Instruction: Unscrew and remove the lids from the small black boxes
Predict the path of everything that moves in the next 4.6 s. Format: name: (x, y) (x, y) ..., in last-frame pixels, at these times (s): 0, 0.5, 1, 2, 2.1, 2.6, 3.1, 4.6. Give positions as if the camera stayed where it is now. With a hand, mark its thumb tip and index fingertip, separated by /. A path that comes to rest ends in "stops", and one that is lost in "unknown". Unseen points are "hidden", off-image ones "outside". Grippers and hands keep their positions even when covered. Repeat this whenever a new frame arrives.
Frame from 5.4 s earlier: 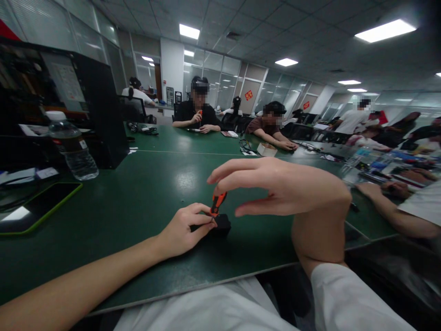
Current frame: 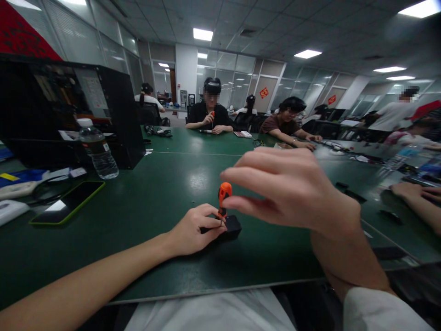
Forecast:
orange and black screwdriver: (223, 204) (219, 206) (240, 213) (253, 202) (250, 206) (243, 210) (234, 209) (232, 205)
small black box with green circuit board: (223, 229) (222, 230) (224, 229) (221, 230) (221, 229) (221, 230) (222, 230) (214, 221)
flat black box lid: (224, 223) (222, 225) (224, 223) (222, 224) (222, 224) (221, 225) (222, 224) (214, 213)
left hand: (224, 229)/(226, 235) (222, 230)/(223, 234) (223, 236)/(231, 227) (230, 238)/(228, 222) (231, 238)/(229, 222) (231, 238)/(230, 222) (232, 234)/(231, 220) (215, 224)/(215, 210)
right hand: (225, 206)/(228, 191) (211, 219)/(217, 202) (251, 211)/(245, 216) (249, 196)/(248, 198) (243, 200)/(248, 206) (236, 197)/(246, 204) (229, 198)/(238, 207) (232, 194)/(241, 204)

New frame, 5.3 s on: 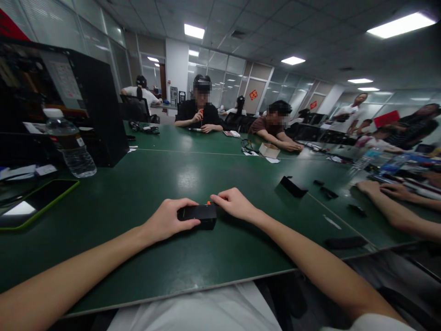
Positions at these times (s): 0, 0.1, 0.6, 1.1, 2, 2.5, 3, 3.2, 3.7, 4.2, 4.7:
orange and black screwdriver: (209, 202) (211, 203) (214, 195) (208, 196) (202, 200) stops
small black box with green circuit board: (198, 219) (198, 218) (196, 218) (196, 218) (196, 218) (196, 218) (194, 222) (226, 207) (316, 206) (319, 213) (319, 213)
flat black box lid: (198, 211) (198, 211) (193, 195) (183, 189) (185, 193) (183, 192) (184, 190) (185, 193) (196, 200) (203, 223) (309, 187)
left hand: (200, 221)/(199, 208) (200, 221)/(199, 208) (196, 200)/(195, 197) (182, 182)/(188, 200) (183, 188)/(184, 189) (184, 187)/(183, 191) (179, 189)/(181, 188) (181, 190)/(183, 188) (191, 198)/(194, 195) (206, 224)/(204, 227) (203, 223)/(210, 219)
right hand: (210, 196)/(223, 209) (209, 197)/(221, 210) (215, 190)/(224, 199) (213, 200)/(215, 198) (211, 200)/(212, 198) (211, 197)/(212, 197) (192, 236)/(186, 215) (222, 217)/(219, 198) (311, 207)/(320, 204) (207, 220)/(205, 221) (297, 189)/(298, 186)

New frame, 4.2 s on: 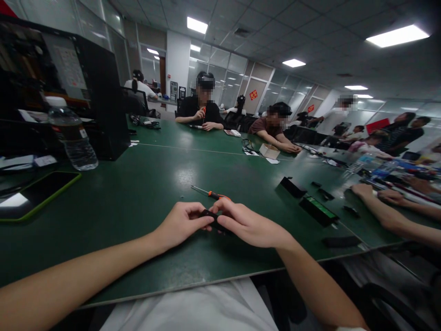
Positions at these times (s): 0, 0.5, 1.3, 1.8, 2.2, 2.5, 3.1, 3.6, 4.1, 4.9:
orange and black screwdriver: (212, 195) (212, 195) (212, 195) (212, 195) (212, 195) (212, 195) (212, 195) (212, 195) (222, 208) (221, 177)
flat black box lid: (213, 220) (309, 190) (313, 206) (322, 210) stops
small black box with lid: (293, 188) (293, 188) (293, 188) (293, 188) (293, 188) (293, 188) (293, 189) (217, 179) (196, 202) (203, 217)
left hand: (213, 220)/(210, 223) (210, 219)/(215, 216) (209, 220)/(215, 222) (209, 220)/(214, 222) (209, 221)/(215, 222) (209, 222)/(214, 225) (210, 219)/(213, 223) (196, 199)/(195, 179) (200, 207)/(200, 197) (209, 220)/(211, 207)
right hand: (216, 216)/(213, 217) (299, 190)/(299, 187) (314, 204)/(315, 205) (320, 180)/(320, 186) (314, 187)/(316, 197) (308, 191)/(312, 200) (297, 183)/(303, 185) (220, 186)/(220, 180) (226, 211)/(226, 205) (223, 174)/(217, 167)

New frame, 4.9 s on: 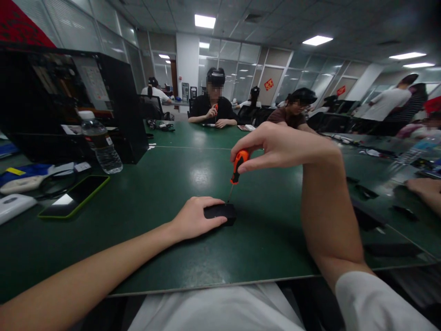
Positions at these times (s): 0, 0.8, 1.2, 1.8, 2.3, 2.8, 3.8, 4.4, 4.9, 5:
left hand: (226, 218)/(227, 204) (226, 217)/(227, 203) (225, 214)/(227, 201) (233, 190)/(236, 197) stops
right hand: (238, 170)/(232, 163) (234, 178)/(232, 178) (233, 175)/(223, 177) (226, 170)/(221, 167) (234, 170)/(229, 163) (236, 166)/(234, 164) (240, 179)/(237, 183) (231, 172)/(224, 164) (230, 174)/(225, 170) (235, 174)/(230, 175)

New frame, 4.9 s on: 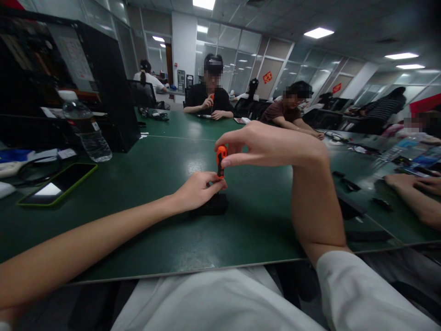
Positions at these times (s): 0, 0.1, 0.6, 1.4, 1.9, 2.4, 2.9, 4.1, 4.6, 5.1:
orange and black screwdriver: (220, 167) (223, 168) (226, 172) (222, 181) (220, 184) (216, 179) (218, 178) (216, 176) (220, 177) (215, 177)
left hand: (226, 184)/(226, 190) (226, 184)/(227, 190) (225, 187)/(225, 193) (216, 199)/(218, 205) (217, 200)/(219, 205) (215, 198)/(216, 203) (215, 197)/(216, 203) (215, 198)/(215, 204) stops
right hand: (222, 165)/(218, 161) (227, 165)/(222, 167) (226, 170)/(226, 171) (223, 181)/(222, 179) (218, 177)/(219, 180) (218, 175)/(218, 181) (221, 181)/(215, 184) (223, 172)/(214, 176) unknown

